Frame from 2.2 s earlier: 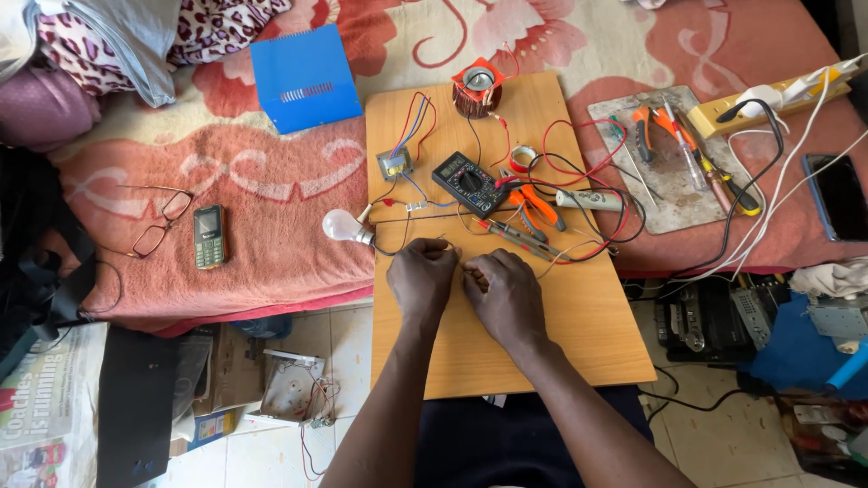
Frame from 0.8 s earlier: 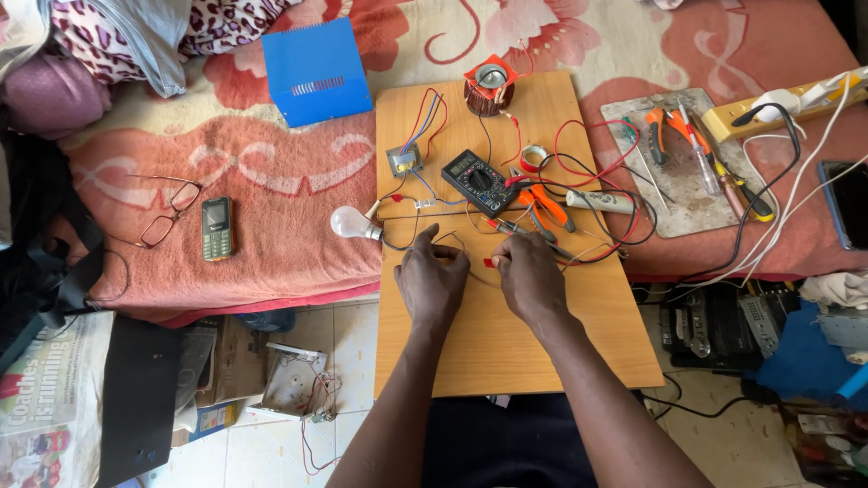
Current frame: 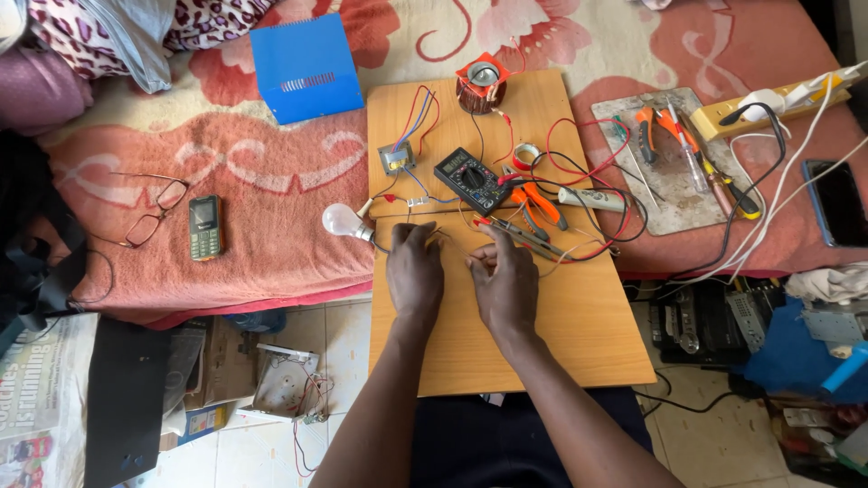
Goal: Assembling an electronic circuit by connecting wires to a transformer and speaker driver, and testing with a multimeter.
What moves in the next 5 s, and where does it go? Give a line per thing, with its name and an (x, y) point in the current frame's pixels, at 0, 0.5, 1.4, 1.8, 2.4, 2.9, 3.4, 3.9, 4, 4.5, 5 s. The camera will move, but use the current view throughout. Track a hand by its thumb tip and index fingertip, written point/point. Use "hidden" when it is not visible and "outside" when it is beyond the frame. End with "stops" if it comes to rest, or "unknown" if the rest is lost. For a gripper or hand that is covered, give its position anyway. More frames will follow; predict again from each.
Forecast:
small piece of red tape: (483, 224) (475, 233) (460, 250) (456, 237) stops
thin light-coloured wire: (460, 247) (471, 240) (473, 232) (468, 231) (460, 229) stops
left hand: (438, 243)/(433, 227) (450, 238)/(448, 245) (455, 231)/(449, 235) (448, 233)/(451, 234) (446, 234)/(449, 233) (447, 232)/(449, 232) (448, 226)/(449, 235) (448, 226)/(449, 237) (449, 225)/(448, 237) (450, 227)/(449, 234) (447, 241)/(449, 235)
right hand: (471, 263)/(480, 230) (499, 247)/(509, 217) (465, 255)/(467, 254) (463, 238)/(462, 235) (462, 231)/(458, 229) (460, 231)/(457, 229) (460, 235)/(457, 227) (464, 239)/(459, 229) (465, 241)/(460, 229) (459, 239)/(460, 226) (457, 239)/(457, 229)

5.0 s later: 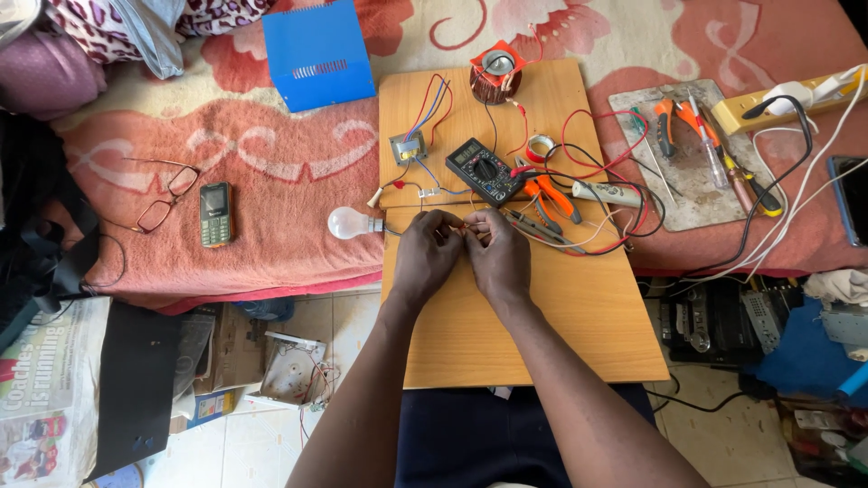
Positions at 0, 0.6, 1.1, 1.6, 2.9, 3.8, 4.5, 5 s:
thin light-coloured wire: (468, 225) (467, 225) (468, 225) (469, 225) (469, 226) (475, 226) (505, 247) (505, 246)
right hand: (465, 231)/(466, 221) (475, 224)/(468, 219) (475, 221)/(467, 216) (475, 222)/(467, 218) (475, 223)/(469, 217) (476, 234)/(474, 220) (537, 248)/(554, 238) (532, 248)/(536, 242)

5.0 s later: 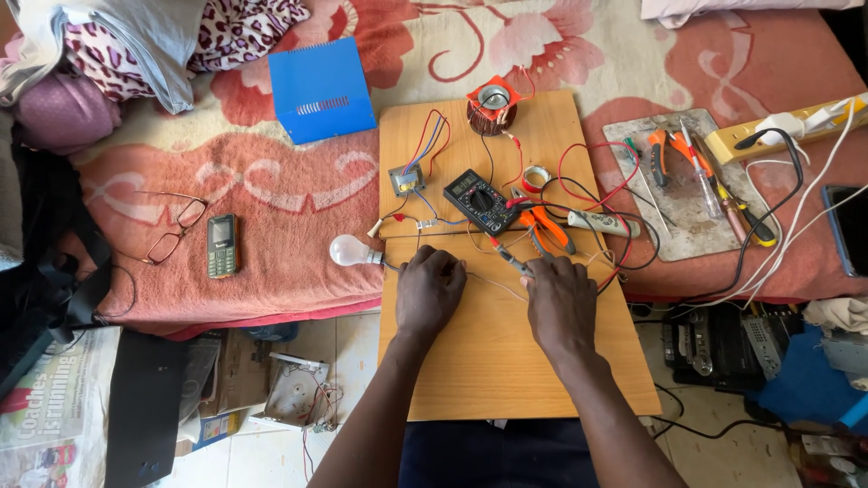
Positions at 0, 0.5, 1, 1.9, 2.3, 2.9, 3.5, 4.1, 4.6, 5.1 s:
black digital multimeter: (481, 202) (481, 202) (481, 202) (481, 202) (481, 202) (482, 197) (494, 204) (504, 175) (528, 166) (534, 159)
pair of multimeter test probes: (517, 263) (542, 256) (539, 255) (528, 262) (520, 238) (504, 203) (518, 210) (513, 186) (528, 185) (536, 178)
left hand: (462, 263)/(456, 273) (462, 265)/(456, 271) (461, 265)/(455, 272) (462, 263)/(457, 268) (487, 268)/(485, 244) (491, 269)/(479, 241) stops
right hand: (527, 280)/(532, 273) (534, 258)/(543, 260) (537, 260)/(540, 257) (519, 256)/(526, 261) (515, 242)/(522, 232) (484, 233)/(508, 198) (497, 229)/(523, 207) (486, 206)/(515, 188) (512, 204)/(533, 179) (504, 194)/(545, 180)

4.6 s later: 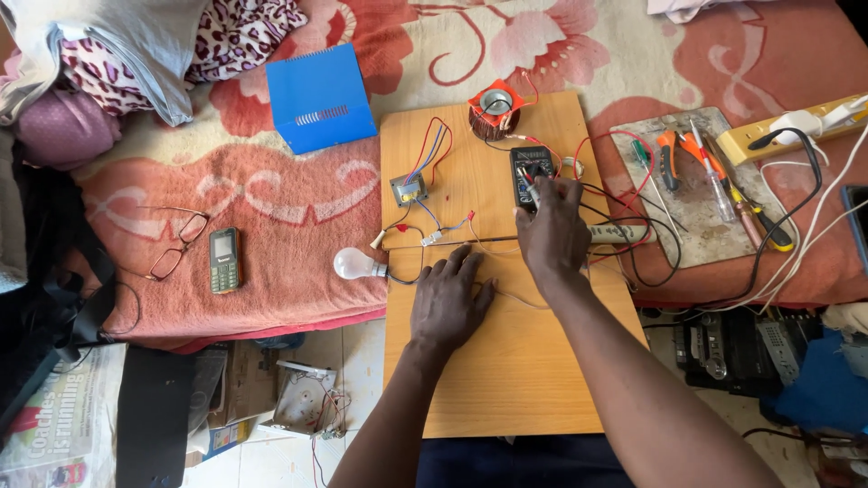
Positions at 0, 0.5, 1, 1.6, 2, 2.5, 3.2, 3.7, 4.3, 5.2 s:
black digital multimeter: (533, 174) (538, 166) (535, 164) (536, 168) (511, 184) (498, 183) (498, 183) (498, 183) (498, 183) (521, 148)
pair of multimeter test probes: (533, 192) (541, 185) (533, 187) (535, 189) (516, 200) (523, 137) (504, 114) (502, 103) (525, 91) (515, 164)
left hand: (494, 280)/(480, 258) (493, 280)/(480, 258) (493, 281)/(480, 258) (502, 271)/(474, 235) stops
right hand: (517, 212)/(538, 186) (509, 202)/(551, 186) (525, 202)/(541, 193) (513, 200)/(545, 187) (522, 216)/(525, 193) (512, 144)/(529, 140) (477, 122)/(515, 115) (478, 114)/(514, 105) (524, 114)/(553, 71) (518, 173)/(528, 156)

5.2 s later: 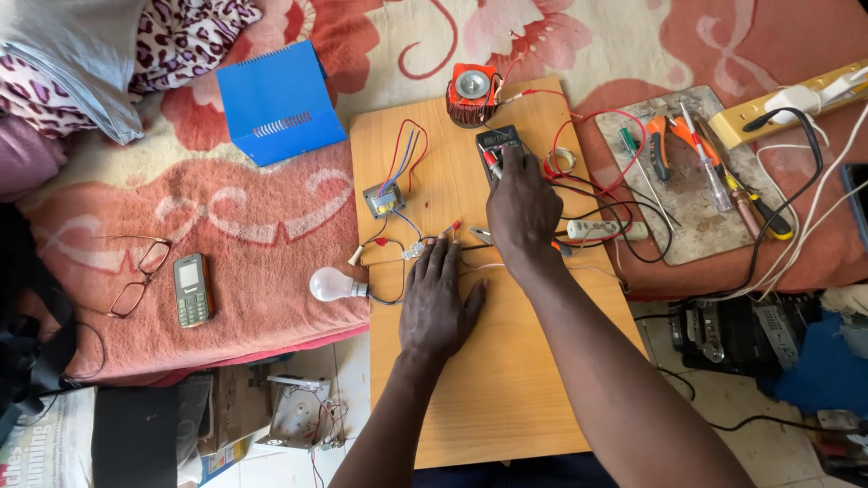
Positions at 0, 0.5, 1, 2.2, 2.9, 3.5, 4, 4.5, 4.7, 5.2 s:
pair of multimeter test probes: (495, 167) (499, 281) (502, 283) (503, 271) (476, 263) (469, 259) (482, 252) (486, 264) stops
small transformer with wire leads: (384, 198) (384, 198) (384, 198) (384, 198) (384, 198) (384, 198) (384, 198) (384, 198) (383, 194) (399, 186)
thin light-coloured wire: (487, 266) (487, 266) (487, 266) (487, 266) (474, 257) (465, 271) (472, 265) (471, 287) stops
left hand: (486, 283)/(457, 243) (461, 287)/(458, 247) (462, 290)/(462, 252) (456, 281)/(459, 276) (459, 255)/(462, 258) (467, 261)/(470, 277) (472, 269)/(474, 261) (394, 217)/(401, 222) (391, 190)/(352, 177) (397, 192)/(414, 177)
right hand: (499, 177)/(509, 157) (506, 275)/(512, 256) (503, 281)/(510, 257) (511, 270)/(511, 247) (490, 275)/(486, 243) (471, 270)/(464, 240) (480, 261)/(489, 241) (482, 263)/(493, 258) stops

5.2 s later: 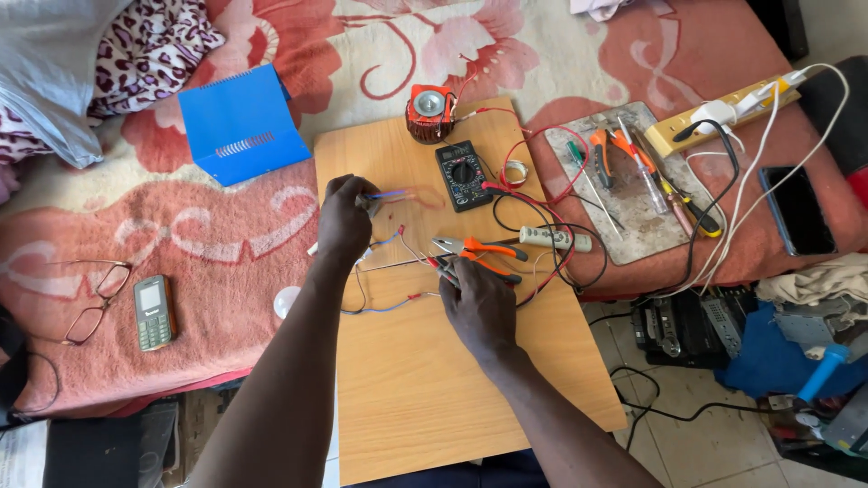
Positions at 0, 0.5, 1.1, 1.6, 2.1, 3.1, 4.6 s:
pair of multimeter test probes: (446, 270) (448, 270) (451, 269) (449, 238) (475, 222) (487, 239) (491, 252)
thin light-coloured wire: (430, 293) (430, 293) (430, 293) (430, 293) (460, 320) (470, 323) (473, 323)
left hand: (360, 208)/(377, 193) (385, 207)/(389, 195) (361, 204)/(358, 202) (392, 253)/(389, 235) (422, 270)/(427, 280) (425, 274)/(419, 265) (439, 292)/(439, 289)
right hand: (447, 270)/(456, 271) (449, 271)/(458, 272) (452, 270)/(459, 270) (450, 247)/(447, 227) (458, 223)/(459, 222) (474, 240)/(477, 240) (467, 264)/(467, 249)

